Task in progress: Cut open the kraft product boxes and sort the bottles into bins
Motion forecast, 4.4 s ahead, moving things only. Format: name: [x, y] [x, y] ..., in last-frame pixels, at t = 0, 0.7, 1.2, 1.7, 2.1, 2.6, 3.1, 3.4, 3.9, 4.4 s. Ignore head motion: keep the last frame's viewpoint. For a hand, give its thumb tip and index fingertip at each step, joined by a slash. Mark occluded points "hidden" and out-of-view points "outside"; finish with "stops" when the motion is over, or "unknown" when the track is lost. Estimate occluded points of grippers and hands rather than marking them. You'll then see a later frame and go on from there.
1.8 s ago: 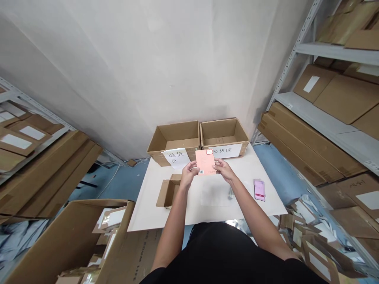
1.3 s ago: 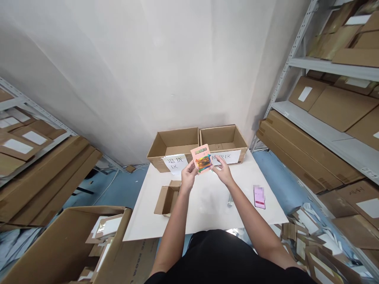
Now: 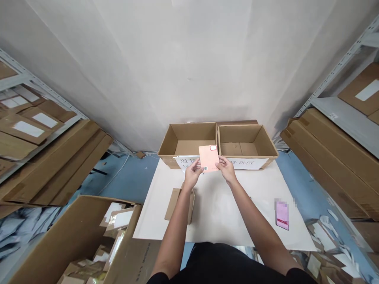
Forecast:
small open kraft box: [180, 206] [180, 206] [180, 206] [180, 206] [180, 206] [185, 207] [192, 219] [196, 218] [248, 223] outside
clear plastic bag: [229, 208] [229, 208] [234, 212] [238, 222] [232, 216] [197, 196] [193, 216] [195, 218] [245, 225] outside
left hand: [204, 168]/[201, 157] [212, 189]/[214, 186] [223, 230]/[225, 219] unknown
right hand: [215, 163]/[216, 155] [231, 181]/[230, 177] [246, 224]/[245, 213] [244, 234]/[241, 229] [233, 226]/[232, 225] [193, 208]/[191, 203] [185, 233]/[183, 232] [194, 241]/[194, 230] [249, 258]/[246, 252] outside

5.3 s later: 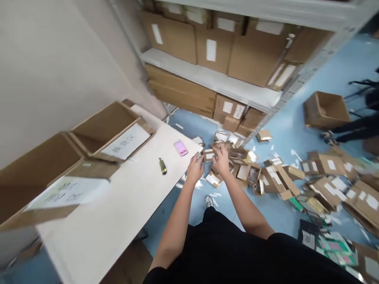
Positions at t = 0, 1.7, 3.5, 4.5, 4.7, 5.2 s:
taped kraft box with white label: hidden hidden outside [125, 202] [129, 197] [124, 204]
right hand: [214, 157]/[213, 149] outside outside [138, 196]/[137, 186] [141, 197]/[142, 187] [142, 199]/[138, 191]

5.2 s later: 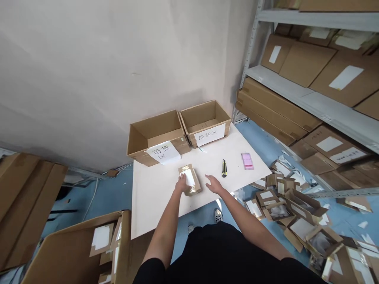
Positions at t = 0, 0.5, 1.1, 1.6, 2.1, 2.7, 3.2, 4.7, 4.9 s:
taped kraft box with white label: [189, 179] [188, 179] [190, 180] [191, 179] [193, 178] [195, 175] stops
black and yellow utility knife: [224, 168] [216, 167] [206, 166] [192, 171] [202, 182] [220, 183] [222, 181] [202, 160] [209, 160]
left hand: [190, 189]/[185, 174] [185, 190]/[184, 180] [190, 190]/[188, 179] [194, 187]/[191, 178] [192, 187]/[189, 178] [198, 183]/[193, 178] [201, 184]/[200, 180] [190, 183]/[190, 184] [190, 182]/[191, 179]

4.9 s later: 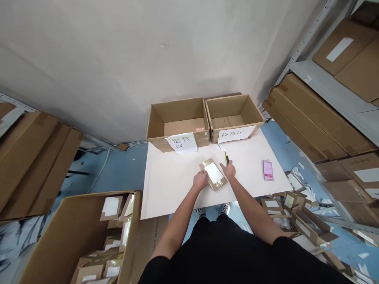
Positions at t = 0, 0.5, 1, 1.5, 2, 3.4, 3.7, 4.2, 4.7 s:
taped kraft box with white label: [213, 174] [207, 176] [207, 175] [208, 175] [210, 174] [198, 170] [195, 172] stops
black and yellow utility knife: [227, 160] [226, 167] [230, 180] [229, 183] [225, 178] [210, 178] [207, 180] [194, 164] [194, 167]
left hand: [206, 179]/[207, 176] [208, 184]/[205, 176] [210, 184]/[208, 179] [210, 183]/[209, 179] [203, 175]/[203, 167] [189, 181]/[184, 175] [191, 176]/[190, 169] [194, 180]/[193, 168] [195, 179]/[194, 169]
right hand: [221, 164]/[227, 164] [218, 171]/[224, 171] [226, 174]/[229, 179] [224, 178]/[227, 185] [218, 179]/[223, 181] [206, 172]/[207, 174] [203, 175]/[203, 176] [193, 166]/[195, 165] [192, 173]/[194, 168]

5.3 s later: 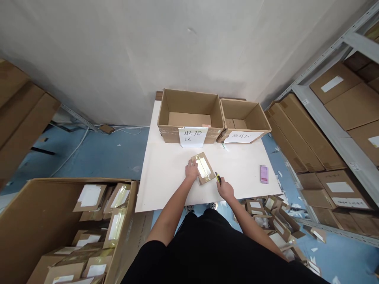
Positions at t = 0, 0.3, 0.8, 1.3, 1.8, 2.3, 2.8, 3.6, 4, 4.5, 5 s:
taped kraft box with white label: [203, 168] [208, 168] [213, 168] [211, 168] [212, 169] [214, 168] [214, 169] [219, 172] [219, 173] [222, 171] [222, 171]
black and yellow utility knife: [219, 181] [224, 170] [235, 172] [234, 173] [237, 174] [225, 156] [231, 163] [242, 174] [245, 184] [250, 177] [250, 177]
left hand: [200, 175]/[199, 165] [208, 177]/[204, 171] [214, 173]/[211, 166] [213, 174]/[210, 165] [212, 171]/[209, 164] [211, 177]/[208, 169] [214, 179]/[217, 163] [222, 179]/[217, 169] [221, 174]/[216, 167] [217, 172]/[209, 164] [216, 172]/[213, 178]
right hand: [215, 182]/[218, 181] [215, 172]/[222, 172] [231, 167]/[232, 171] [226, 167]/[230, 173] [231, 171]/[232, 175] [218, 160]/[223, 159] unknown

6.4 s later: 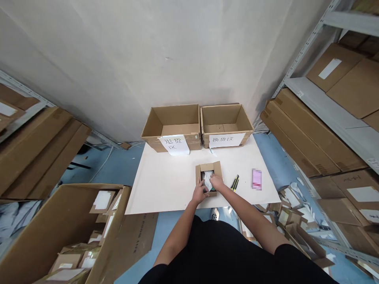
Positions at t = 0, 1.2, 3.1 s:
right hand: [214, 182]/[210, 181] [208, 179]/[203, 175] [200, 174]/[203, 167]

